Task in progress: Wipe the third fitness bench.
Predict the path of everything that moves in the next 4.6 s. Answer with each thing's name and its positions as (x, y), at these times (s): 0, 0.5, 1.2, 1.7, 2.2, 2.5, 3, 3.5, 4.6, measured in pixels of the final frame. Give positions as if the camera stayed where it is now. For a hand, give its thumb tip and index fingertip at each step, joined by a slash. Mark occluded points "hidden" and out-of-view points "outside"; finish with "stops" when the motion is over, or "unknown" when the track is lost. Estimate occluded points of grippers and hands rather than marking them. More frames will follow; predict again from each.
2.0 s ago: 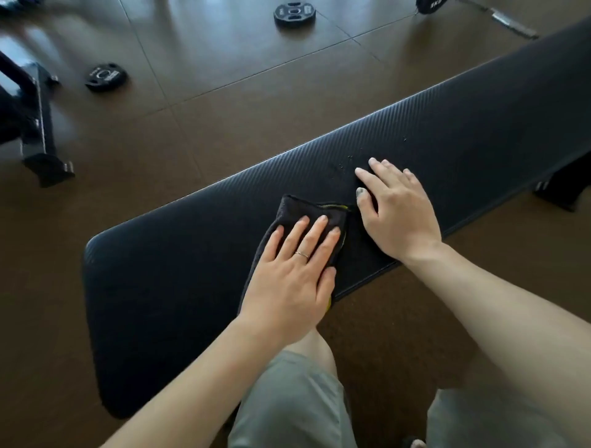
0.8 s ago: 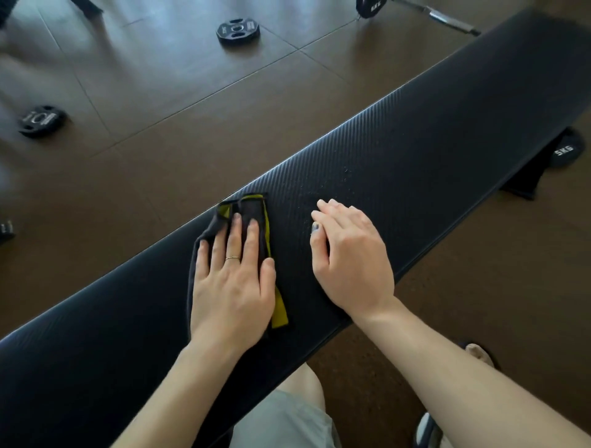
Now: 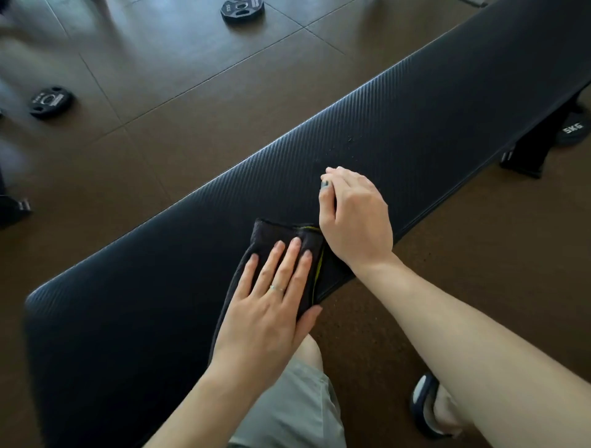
dark gray and yellow towel: (275, 277) (264, 302) (317, 255) (322, 239) (325, 237) (330, 157) (306, 204) (343, 234) (420, 183)
left hand: (312, 305)/(299, 256) (283, 330)/(286, 282) (351, 273)/(350, 221) (354, 268)/(345, 222) (355, 237)/(348, 196) (348, 148)/(345, 121) (329, 194)/(320, 164) (374, 234)/(361, 194) (456, 174)/(420, 149)
right hand: (329, 181)/(326, 174) (371, 189)/(368, 170) (400, 157)/(396, 140) (403, 155)/(398, 143) (403, 160)/(398, 144) (404, 156)/(399, 143) (404, 155)/(400, 143) (410, 153)/(401, 142) (465, 107)/(447, 113)

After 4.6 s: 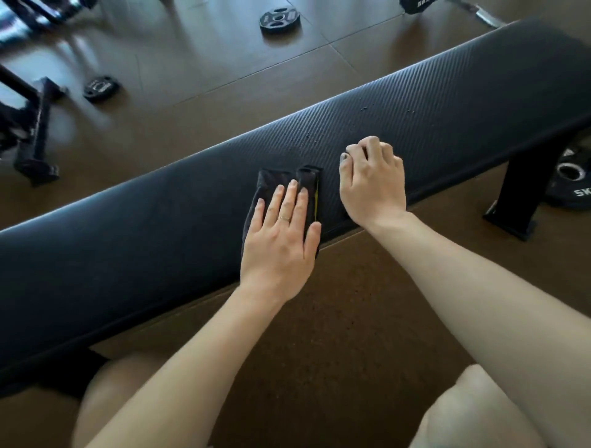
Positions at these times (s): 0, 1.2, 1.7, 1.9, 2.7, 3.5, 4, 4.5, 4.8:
dark gray and yellow towel: (284, 222) (312, 145) (325, 136) (334, 163) (350, 197) (365, 186) (376, 184) (425, 141) (425, 159)
left hand: (315, 220)/(301, 189) (330, 120)/(323, 102) (341, 111)/(339, 90) (359, 141)/(352, 116) (384, 202)/(377, 167) (368, 219)/(388, 176) (390, 212)/(398, 174) (459, 132)/(452, 101) (452, 174)/(449, 139)
right hand: (348, 155)/(350, 156) (390, 116)/(386, 127) (410, 111)/(399, 127) (415, 111)/(402, 128) (421, 106)/(415, 124) (452, 109)/(441, 118) (483, 109)/(476, 105) (496, 113)/(485, 105) (490, 117)/(484, 109)

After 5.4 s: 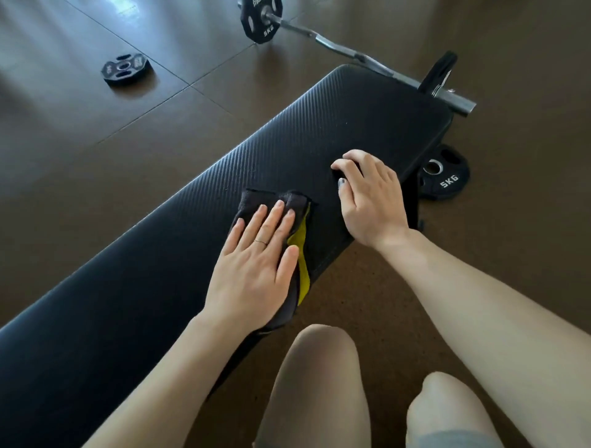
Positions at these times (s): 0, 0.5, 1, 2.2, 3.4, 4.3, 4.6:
dark gray and yellow towel: (268, 254) (264, 191) (274, 167) (293, 202) (364, 164) (404, 145) (415, 142)
left hand: (296, 243)/(292, 207) (284, 169)/(278, 142) (292, 144)/(294, 122) (324, 184)/(317, 151) (392, 152)/(387, 122) (429, 154)/(433, 112) (450, 128)/(449, 112)
right hand: (345, 182)/(338, 169) (345, 182)/(338, 168) (346, 183)/(339, 167) (374, 152)/(382, 133) (409, 125)/(408, 122) (461, 112)/(435, 108) (467, 134)/(444, 134)

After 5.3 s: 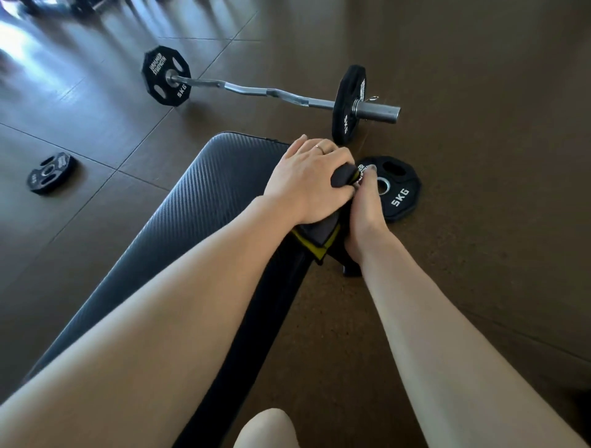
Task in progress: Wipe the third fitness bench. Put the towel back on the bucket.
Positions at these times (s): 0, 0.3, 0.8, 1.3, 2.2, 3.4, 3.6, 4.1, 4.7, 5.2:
dark gray and yellow towel: (323, 211) (286, 237) (259, 241) (237, 190) (196, 222) (327, 208) (337, 201) (507, 93) hidden hidden
left hand: (352, 185)/(350, 173) (316, 244)/(312, 196) (279, 222)/(270, 182) (254, 173)/(240, 145) (180, 191)/(173, 198) (350, 179)/(350, 153) (353, 163)/(346, 163) outside/(524, 38) unknown
right hand: (367, 166)/(327, 176) (347, 140)/(334, 159) (299, 163)/(328, 145) (286, 164)/(312, 143) (277, 163)/(280, 151) (359, 152)/(329, 162) (368, 173)/(341, 184) (547, 10)/(490, 66) unknown

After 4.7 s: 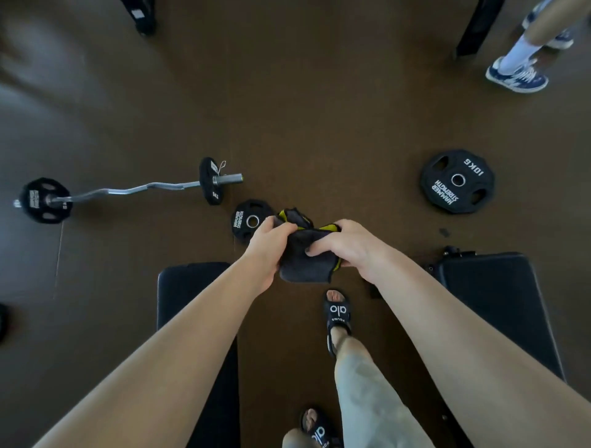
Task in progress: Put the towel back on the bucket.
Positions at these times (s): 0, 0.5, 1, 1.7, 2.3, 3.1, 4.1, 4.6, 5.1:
dark gray and yellow towel: (307, 249) (417, 243) (516, 368) outside outside hidden hidden hidden hidden
left hand: (295, 228)/(297, 225) (381, 228)/(396, 227) (507, 346)/(484, 320) outside unknown
right hand: (304, 254)/(316, 239) (404, 234)/(408, 231) (540, 356)/(539, 333) outside outside unknown

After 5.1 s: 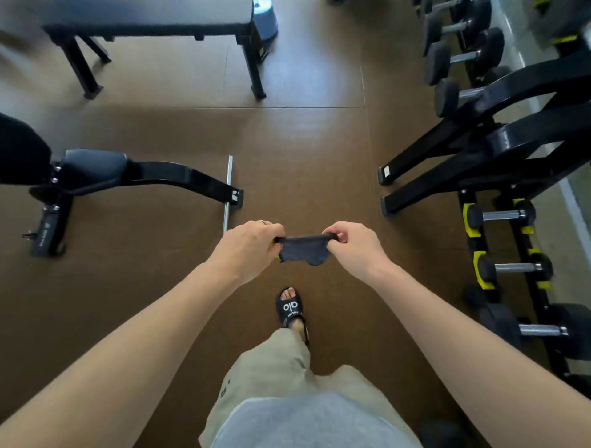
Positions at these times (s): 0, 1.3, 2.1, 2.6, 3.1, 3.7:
dark gray and yellow towel: (304, 249) outside outside outside outside outside
left hand: (279, 238)/(281, 237) outside outside outside outside outside
right hand: (333, 238)/(322, 236) outside outside outside outside outside

